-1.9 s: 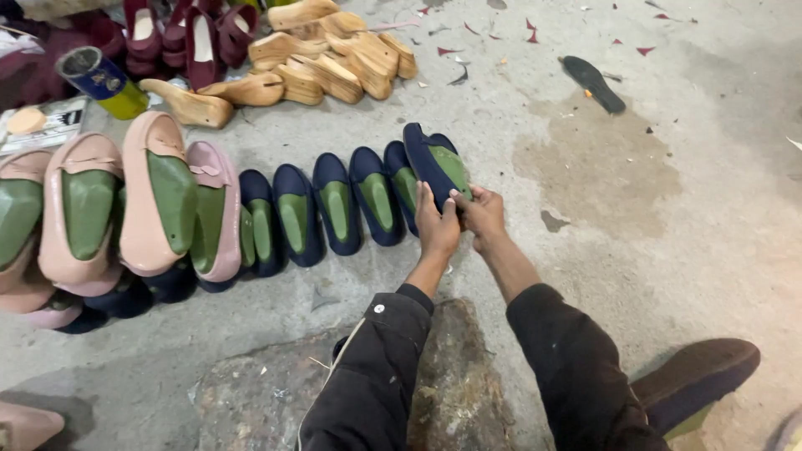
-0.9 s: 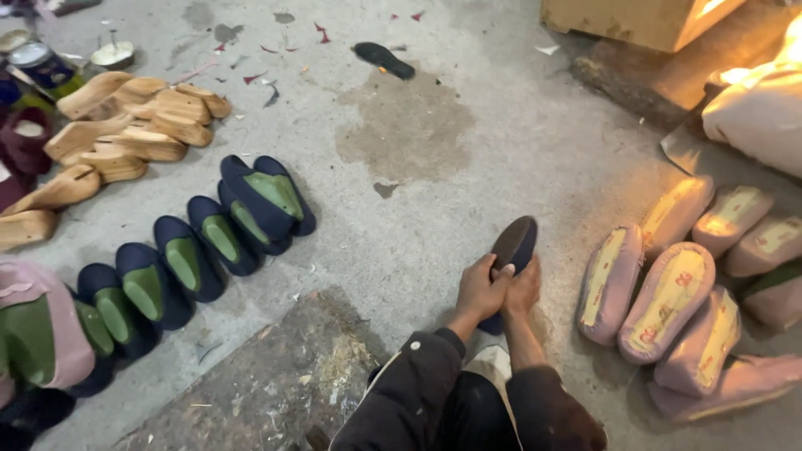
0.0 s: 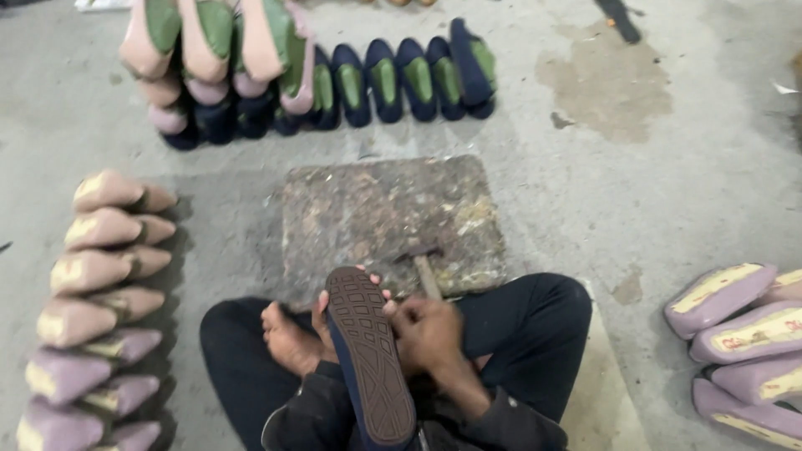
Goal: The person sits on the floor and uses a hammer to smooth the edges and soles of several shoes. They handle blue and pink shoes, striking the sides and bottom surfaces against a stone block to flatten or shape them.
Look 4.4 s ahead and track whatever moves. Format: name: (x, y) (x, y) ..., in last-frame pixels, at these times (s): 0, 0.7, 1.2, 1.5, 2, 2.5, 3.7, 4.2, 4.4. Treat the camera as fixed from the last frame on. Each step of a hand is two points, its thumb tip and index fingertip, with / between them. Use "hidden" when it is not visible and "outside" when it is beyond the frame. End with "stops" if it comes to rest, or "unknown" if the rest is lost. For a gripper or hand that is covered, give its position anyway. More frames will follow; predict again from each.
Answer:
navy loafer on green last: (370, 357) (367, 397) (377, 388) (373, 389) (372, 381) (358, 379) (349, 295) stops
hammer with wooden handle: (427, 278) (451, 371) (427, 406) (426, 415) (406, 392) (390, 339) (428, 359) (399, 344) (400, 330)
left hand: (323, 299)/(354, 271) (344, 306)/(358, 314) (363, 295)/(366, 312) (361, 296)/(363, 315) (363, 300)/(360, 316) (354, 289)/(364, 306) (389, 311)/(348, 278) (387, 343)/(359, 329) (380, 331)/(368, 319)
right hand: (395, 298)/(414, 325) (446, 373)/(423, 340) (416, 416)/(401, 391) (415, 420)/(401, 395) (382, 383)/(382, 391) (353, 306)/(364, 320) (390, 324)/(376, 300) (373, 323)/(367, 310) (371, 309)/(367, 297)

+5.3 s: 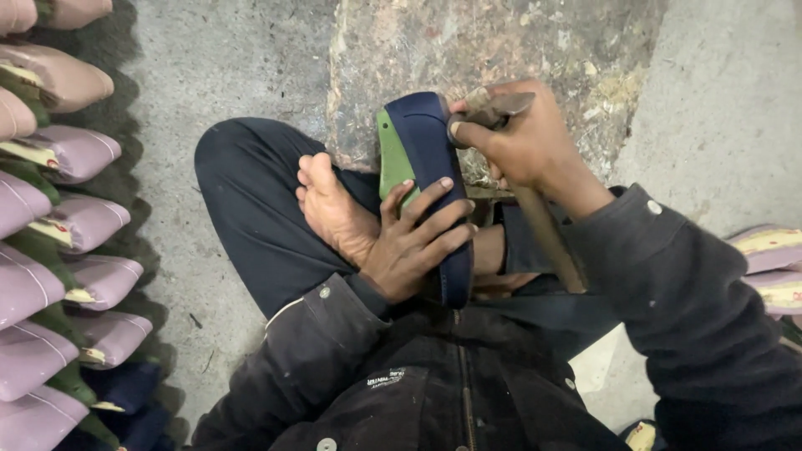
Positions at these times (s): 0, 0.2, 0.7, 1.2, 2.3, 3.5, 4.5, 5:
navy loafer on green last: (426, 188) (424, 192) (433, 189) (447, 205) (621, 263) (559, 327) (469, 283) (477, 296)
hammer with wooden handle: (520, 182) (523, 158) (479, 69) (503, 236) (749, 347) (649, 344) (525, 283) (524, 291)
left hand: (454, 237)/(473, 227) (449, 236)/(473, 225) (445, 249)/(484, 221) (419, 125)/(390, 101) (637, 303)/(671, 237) (599, 346)/(604, 315) (493, 369)/(457, 259) (512, 361)/(451, 245)
right hand: (451, 124)/(486, 144) (445, 113)/(473, 125) (452, 110)/(459, 96) (503, 148)/(491, 169) (697, 297)/(727, 243) (639, 289)/(612, 258) (473, 213)/(478, 214) (501, 219)/(491, 222)

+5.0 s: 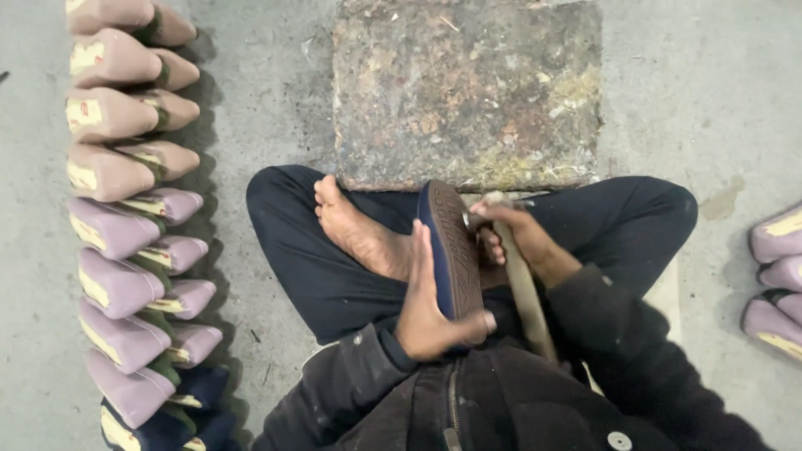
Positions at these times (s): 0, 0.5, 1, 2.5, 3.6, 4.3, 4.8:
navy loafer on green last: (449, 261) (447, 266) (459, 197) (465, 199) (454, 205) (467, 212) (451, 210)
hammer with wooden handle: (514, 269) (492, 266) (491, 240) (501, 185) (508, 255) (517, 217) (515, 195)
left hand: (488, 314)/(423, 222) (428, 191)/(429, 194) (440, 124)/(442, 99) (439, 126)/(440, 107) (450, 119)/(466, 124) (442, 111)/(471, 115) (429, 128)/(434, 120)
right hand: (478, 207)/(474, 213) (467, 218)/(458, 211) (462, 187)/(459, 178) (455, 127)/(461, 137) (467, 226)/(469, 220) (461, 156)/(463, 152) (480, 137)/(499, 119)

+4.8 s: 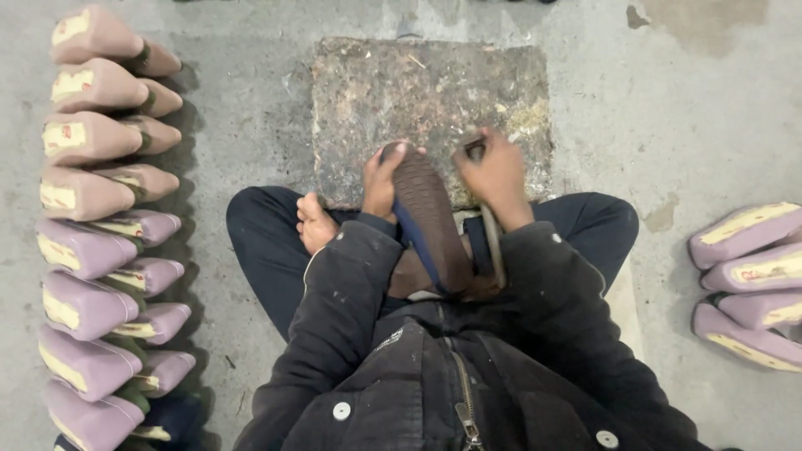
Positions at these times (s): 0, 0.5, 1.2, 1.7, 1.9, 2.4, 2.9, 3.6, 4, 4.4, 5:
navy loafer on green last: (429, 219) (438, 170) outside outside outside outside outside hidden hidden hidden hidden
navy loafer on green last: hidden hidden hidden outside outside outside outside (785, 158) (640, 142) (449, 199) (402, 297)
hammer with wooden handle: (486, 210) (453, 231) (453, 231) (453, 231) (453, 231) (453, 231) (453, 231) (453, 231) (453, 231) (453, 231) (513, 229)
left hand: (406, 146)/(409, 139) (382, 106)/(398, 80) outside outside outside (599, 38)/(611, 9) (639, 166)/(653, 161) (660, 160)/(667, 135) (563, 139)/(546, 116) (433, 151)/(404, 101) (400, 202)/(400, 200)
right hand: (452, 154)/(468, 138) (492, 210)/(466, 201) (548, 34)/(535, 39) outside outside (594, 39)/(594, 33) (651, 162)/(652, 155) (647, 178)/(658, 165) (571, 170)/(586, 134) (436, 219)/(445, 166) (493, 254)/(507, 197)

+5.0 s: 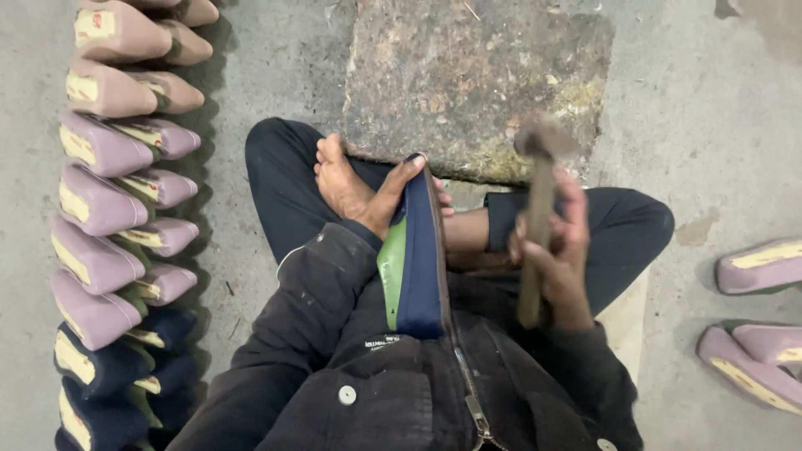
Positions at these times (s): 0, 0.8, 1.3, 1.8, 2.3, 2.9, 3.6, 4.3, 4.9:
navy loafer on green last: (414, 253) (427, 236) (423, 227) (417, 220) (419, 192) (485, 66) (436, 121) (411, 93) (414, 75)
hammer with wooden handle: (539, 213) (507, 305) (501, 293) (499, 253) (500, 204) (564, 142) (517, 248) (505, 265) (513, 247)
left hand: (428, 160)/(428, 159) (450, 168)/(438, 184) (447, 170)/(440, 183) (431, 157)/(445, 175) (440, 154)/(455, 157) (510, 104)/outside (456, 190)/(442, 158) (441, 178)/(456, 167) (445, 179)/(456, 158)
right hand: (515, 232)/(542, 175) (474, 299)/(465, 277) (462, 276)/(462, 267) (454, 203)/(452, 202) (444, 141)/(439, 149) (522, 51)/(508, 46) (477, 190)/(467, 175) (465, 227)/(463, 205) (470, 185)/(467, 175)

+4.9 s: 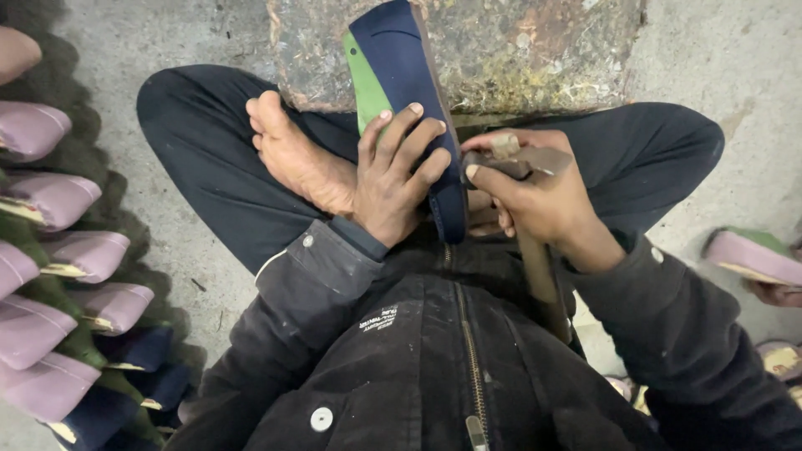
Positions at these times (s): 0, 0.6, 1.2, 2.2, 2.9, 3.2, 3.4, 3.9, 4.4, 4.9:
navy loafer on green last: (406, 115) (404, 109) (398, 112) (400, 119) (397, 116) (408, 94) (456, 93) (545, 136) (588, 227) (563, 251)
hammer with wooden handle: (529, 223) (524, 166) (505, 112) outside (497, 145) (500, 147) (537, 162) (654, 197) (773, 263) (722, 213)
left hand: (438, 148)/(453, 123) (432, 151)/(452, 147) (433, 153)/(454, 144) (443, 188)/(445, 137) (406, 35)/outside (470, 84)/outside (521, 109)/outside (610, 177)/(610, 44) (625, 277)/(669, 176) (611, 301)/(629, 227)
right hand: (477, 165)/(469, 142) (444, 103)/(442, 106) (425, 57)/(433, 57) (408, 11)/outside (467, 58)/(443, 3) (511, 52)/outside (574, 66)/outside (641, 118)/(666, 27) (675, 227)/(674, 163) (640, 237)/(661, 192)

